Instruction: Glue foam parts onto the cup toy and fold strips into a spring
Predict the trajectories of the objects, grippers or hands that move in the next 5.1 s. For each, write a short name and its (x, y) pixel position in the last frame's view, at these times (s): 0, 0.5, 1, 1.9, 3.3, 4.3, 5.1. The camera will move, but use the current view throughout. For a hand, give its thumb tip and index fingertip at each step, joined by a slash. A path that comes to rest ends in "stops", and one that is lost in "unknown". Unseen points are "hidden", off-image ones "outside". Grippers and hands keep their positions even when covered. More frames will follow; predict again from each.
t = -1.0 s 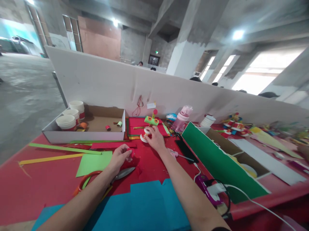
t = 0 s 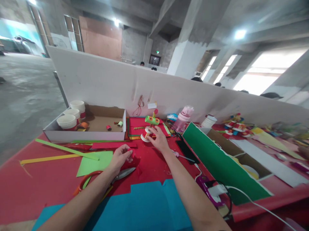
pink hot glue gun: (174, 154) (174, 154) (174, 154) hidden (175, 151) (152, 156) (152, 156)
right hand: (147, 136)/(147, 128) (145, 134)/(144, 129) (145, 135)/(143, 128) (149, 136)/(149, 127) (177, 160)/(176, 161) (156, 166)/(152, 156) (155, 165)/(151, 157)

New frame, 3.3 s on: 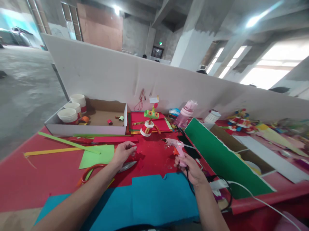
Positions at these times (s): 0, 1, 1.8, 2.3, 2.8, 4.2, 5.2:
pink hot glue gun: (178, 146) (155, 151) (154, 150) (169, 143) (171, 150) (174, 151) (174, 151)
small red foam piece: (137, 150) (137, 149) (137, 149) (136, 148) (135, 146) (129, 124) (129, 124)
left hand: (138, 147)/(136, 148) (137, 147)/(134, 149) (137, 147)/(134, 149) (136, 146)/(133, 146) (134, 143)/(131, 144) (125, 126)/(127, 126) (128, 124)/(129, 123)
right hand: (178, 155)/(177, 156) (157, 160)/(153, 150) (156, 159)/(153, 151) (166, 150)/(165, 152) (171, 149)/(174, 154) (134, 125)/(134, 125) (135, 124)/(134, 124)

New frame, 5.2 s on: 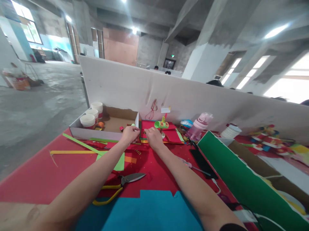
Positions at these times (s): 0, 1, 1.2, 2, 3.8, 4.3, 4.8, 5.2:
left hand: (140, 132)/(140, 131) (134, 157)/(137, 159) (140, 159)/(141, 162) (131, 149)/(131, 152) (128, 157)/(127, 160) (148, 159)/(149, 161) (154, 152)/(155, 153) (160, 158)/(158, 158)
right hand: (146, 133)/(146, 133) (165, 155)/(163, 159) (164, 157)/(163, 162) (162, 158)/(161, 163) (164, 157)/(162, 160) (163, 157)/(160, 163) (164, 155)/(162, 154) (163, 157)/(162, 158)

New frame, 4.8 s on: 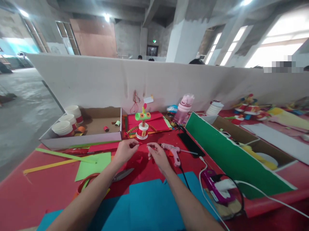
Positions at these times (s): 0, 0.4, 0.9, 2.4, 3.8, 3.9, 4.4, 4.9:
pink hot glue gun: (173, 151) (173, 151) (173, 151) (174, 149) (157, 151) stops
small red foam piece: (142, 147) (143, 152) (142, 154) (140, 153) (137, 150) stops
left hand: (138, 146)/(139, 147) (143, 151)/(142, 151) (141, 153)/(140, 154) (142, 152)/(138, 155) (137, 148)/(133, 150) stops
right hand: (148, 147)/(147, 147) (146, 149)/(147, 150) (143, 154)/(144, 152) (175, 157)/(177, 154) (155, 159)/(153, 156) (155, 159)/(152, 155) (154, 159)/(151, 151) (154, 159)/(152, 151)

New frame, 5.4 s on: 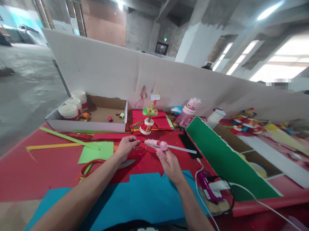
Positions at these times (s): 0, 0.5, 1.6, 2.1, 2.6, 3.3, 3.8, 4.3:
paper cup toy with green head: (148, 122) (148, 122) (148, 122) (148, 122) (148, 122) (151, 121) (154, 116) (161, 126)
pink hot glue gun: (159, 146) (163, 144) (173, 146) (176, 152) stops
small red foam piece: (142, 143) (141, 141) (144, 138) (160, 133) (168, 127) (169, 126) hidden hidden
left hand: (142, 141)/(138, 143) (142, 141)/(139, 141) (144, 136)/(142, 137) (158, 132)/(159, 132) (164, 126)/(164, 126) (164, 126)/(164, 125) (164, 126)/(165, 125) (163, 120)/(166, 118)
right hand: (159, 153)/(156, 145) (161, 149)/(159, 151) (171, 142)/(173, 144) (168, 129)/(166, 130) (171, 132)/(169, 131) (168, 129)/(166, 127) (167, 129)/(165, 127) (176, 127)/(173, 127)

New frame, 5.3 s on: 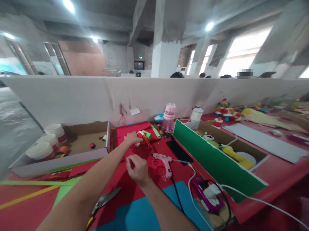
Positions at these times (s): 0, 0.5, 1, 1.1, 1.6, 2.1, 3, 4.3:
paper cup toy with green head: (141, 138) (94, 114) (92, 124) (94, 125) (94, 125) (97, 124) hidden (90, 125)
left hand: (142, 141)/(138, 138) (98, 121)/(93, 114) (97, 129)/(89, 124) (98, 129)/(90, 125) (100, 128)/(91, 127) (103, 128)/(96, 126) unknown

